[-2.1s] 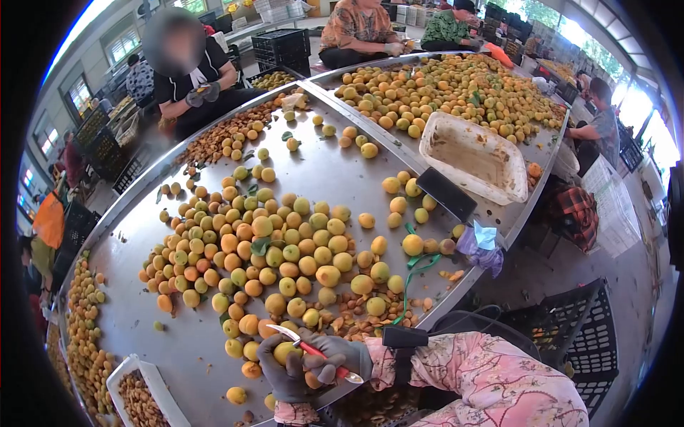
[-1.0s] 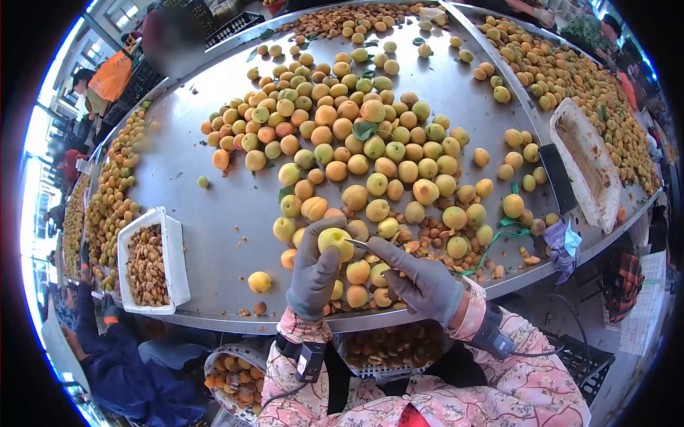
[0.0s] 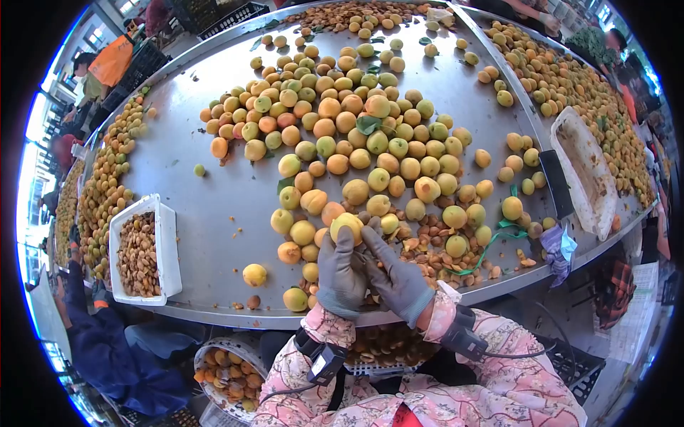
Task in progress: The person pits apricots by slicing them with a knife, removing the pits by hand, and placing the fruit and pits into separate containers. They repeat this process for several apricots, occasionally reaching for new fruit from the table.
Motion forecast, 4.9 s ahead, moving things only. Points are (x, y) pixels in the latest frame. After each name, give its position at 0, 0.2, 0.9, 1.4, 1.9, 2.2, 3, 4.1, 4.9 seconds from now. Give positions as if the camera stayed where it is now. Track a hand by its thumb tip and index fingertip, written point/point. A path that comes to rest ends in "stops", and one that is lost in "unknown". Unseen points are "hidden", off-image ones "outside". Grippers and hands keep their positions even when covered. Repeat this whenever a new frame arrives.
red-handled knife: (374, 256) (382, 255) (386, 263) (386, 256) (390, 255) (395, 251) (394, 273) (399, 261) (399, 265)
yellow apricot: (346, 230) (347, 230) (352, 239) (357, 239) (369, 237) (374, 233) (374, 237) (380, 250) (385, 253)
left hand: (343, 229)/(352, 212) (345, 228)/(353, 213) (368, 238)/(364, 230) (355, 228)/(372, 226) (363, 235)/(379, 220) (368, 235)/(382, 219) (379, 239)/(384, 229) (397, 253)/(387, 236) (402, 253)/(393, 237)
right hand: (369, 267)/(369, 230) (375, 266)/(373, 226) (379, 264)/(382, 265) (377, 260)/(382, 265) (381, 256)/(383, 259) (386, 248)/(390, 248) (381, 255)/(387, 255) (387, 273)/(382, 223) (387, 280)/(376, 231)

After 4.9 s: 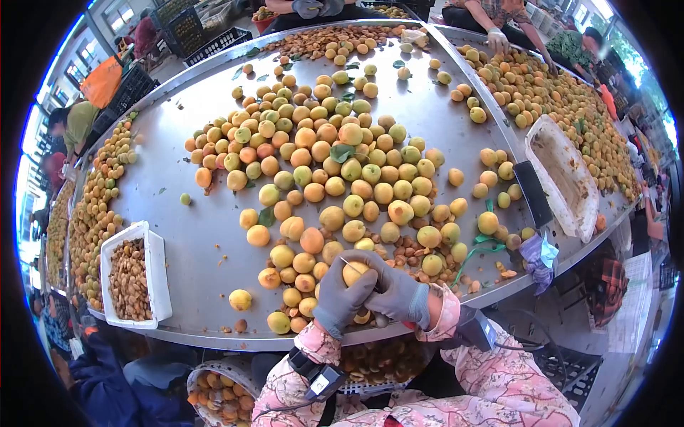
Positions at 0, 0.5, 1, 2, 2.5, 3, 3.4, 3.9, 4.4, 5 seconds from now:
red-handled knife: (372, 286) (379, 307) (384, 311) (379, 318) (382, 323) (385, 318) (389, 311) (385, 312) (384, 309) (381, 315)
yellow apricot: (358, 275) (361, 283) (366, 286) (365, 297) (375, 302) (377, 299) (379, 290) stops
left hand: (375, 274)/(366, 260) (372, 281)/(367, 270) (373, 287)/(366, 275) (375, 301)/(377, 280) (380, 307)/(381, 288) (376, 301)/(383, 282) (374, 291)/(379, 271) (369, 290)/(376, 279) (368, 289)/(374, 271) (374, 283)/(377, 275)
right hand: (361, 301)/(348, 255) (366, 308)/(353, 268) (367, 306)/(358, 266) (366, 321)/(354, 282) (373, 329)/(367, 282) (378, 325)/(368, 278) (382, 315)/(366, 273) (376, 315)/(368, 272) (377, 315)/(363, 275) (375, 318)/(362, 278)

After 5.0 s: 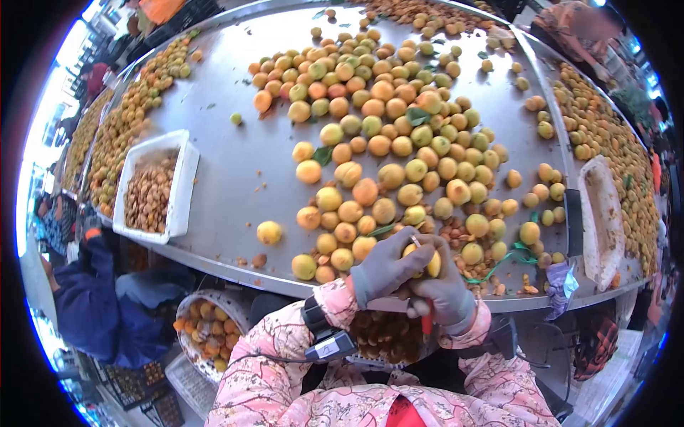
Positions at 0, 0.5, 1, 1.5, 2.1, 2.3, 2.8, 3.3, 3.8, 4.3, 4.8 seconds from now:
red-handled knife: (423, 286) (418, 294) (425, 291) (429, 301) (410, 314) (409, 317) (415, 347) (411, 341) (406, 327) (422, 279) (429, 285)
yellow apricot: (423, 259) (426, 267) (432, 259) (427, 261) (409, 280) (414, 281) (348, 265) (323, 309) (342, 297) (342, 285) (358, 261)
left hand: (429, 251)/(429, 245) (423, 251)/(425, 247) (424, 245)/(422, 244) (415, 273)/(418, 263) (398, 272)/(411, 264) (388, 268)/(400, 264) (324, 241)/(363, 251) (312, 295)/(331, 291) (327, 275)/(351, 281) (327, 262)/(352, 266) (352, 247)/(360, 244)
right hand: (416, 288)/(415, 243) (414, 293)/(421, 241) (419, 287)/(419, 241) (418, 291)/(417, 241) (402, 311)/(396, 266) (413, 299)/(407, 274) (400, 331)/(404, 294) (406, 350)/(413, 315) (435, 302)/(444, 253) (391, 275)/(379, 276) (416, 270)/(394, 266)

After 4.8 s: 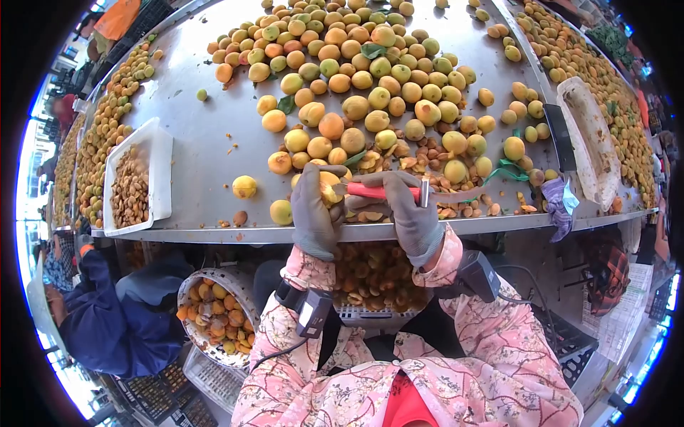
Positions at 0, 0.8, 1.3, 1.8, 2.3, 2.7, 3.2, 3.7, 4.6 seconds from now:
red-handled knife: (406, 194) (408, 200) (406, 187) (427, 172) (410, 181) (401, 178) (396, 178) (377, 198) (328, 114)
yellow apricot: (329, 188) (339, 190) (332, 188) (338, 188) (339, 188) (333, 192) (338, 175) (345, 181) hidden
left hand: (319, 172)/(329, 171) (322, 163)/(346, 172) (315, 161)/(340, 166) (308, 162)/(340, 172) (318, 165)/(342, 175) (324, 161)/(346, 172) (318, 164)/(344, 152) (336, 176)/(344, 156) (316, 183)/(331, 176)
right hand: (387, 178)/(364, 180) (380, 182)/(363, 187) (400, 165)/(366, 171) (422, 151)/(390, 156) (400, 163)/(368, 170) (396, 159)/(368, 168) (371, 178)/(365, 156) (350, 202)/(368, 182) (322, 130)/(342, 121)

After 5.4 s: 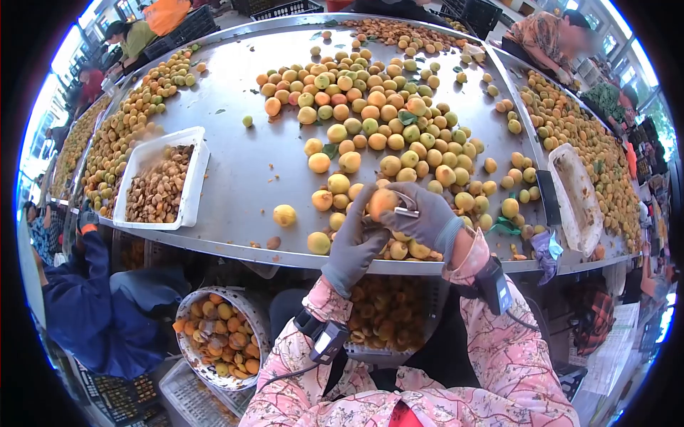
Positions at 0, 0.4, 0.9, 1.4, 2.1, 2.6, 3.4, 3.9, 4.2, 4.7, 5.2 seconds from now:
red-handled knife: (404, 211) (429, 230) (417, 238) (406, 236) (393, 264) (407, 235) (408, 249) (404, 249) (406, 247) (407, 253) (400, 250)
orange apricot: (383, 205) (353, 221) (373, 227) (366, 223) (374, 223) (360, 219) (366, 223) (376, 225) (373, 220) (381, 220) (386, 222)
left hand: (388, 229)/(369, 188) (339, 208)/(370, 202) (374, 222)/(384, 207) (352, 212)/(374, 200) (352, 211)/(384, 201) (339, 209)/(372, 199) (346, 211)/(378, 206) (361, 215)/(386, 210) (376, 216)/(389, 206) (380, 217)/(391, 212) (387, 217)/(399, 216)
right hand: (383, 217)/(389, 191) (418, 233)/(411, 226) (417, 258)/(410, 223) (407, 258)/(401, 225) (391, 273)/(382, 243) (405, 249)/(404, 217) (402, 255)/(397, 225) (399, 248)/(407, 215) (398, 249)/(394, 221) (397, 246)/(403, 213) (392, 245)/(408, 206)

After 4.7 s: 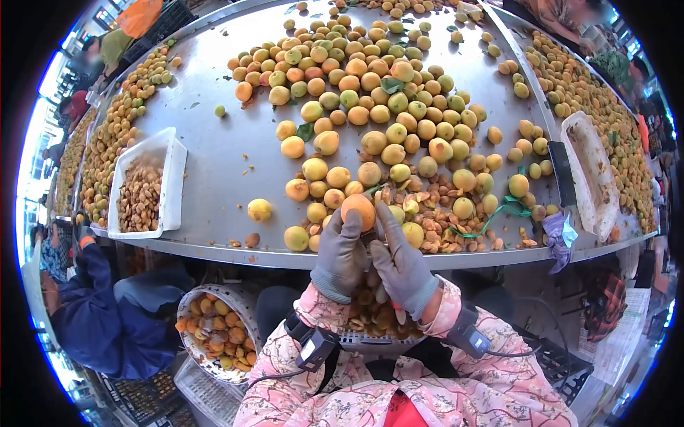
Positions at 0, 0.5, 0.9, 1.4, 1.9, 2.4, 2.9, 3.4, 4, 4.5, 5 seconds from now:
red-handled knife: (387, 254) (382, 248) (379, 237) (376, 236) (381, 230) (387, 238) (392, 238) (412, 237) (401, 250) (479, 211) (426, 227)
orange apricot: (358, 212) (364, 213) (360, 216) (357, 219) (363, 214) (362, 215) (374, 221) (368, 226) (366, 226) (376, 236) (359, 230)
left hand: (350, 214)/(368, 203) (360, 212)/(379, 207) (373, 215)/(368, 206) (371, 213)/(362, 212) (377, 207)/(371, 211) (379, 211)/(375, 212) (393, 219)/(378, 212) (372, 212)/(378, 205) (364, 216)/(381, 211) (364, 213)/(383, 213) (340, 199)/(364, 215)
right hand: (373, 247)/(381, 205) (372, 242)/(389, 194) (368, 244)/(382, 193) (369, 246)/(381, 196) (373, 243)/(385, 192) (370, 243)/(364, 198) (376, 247)/(367, 199) (397, 233)/(392, 195) (389, 240)/(379, 193) (477, 186)/(473, 148) (410, 218)/(396, 218)

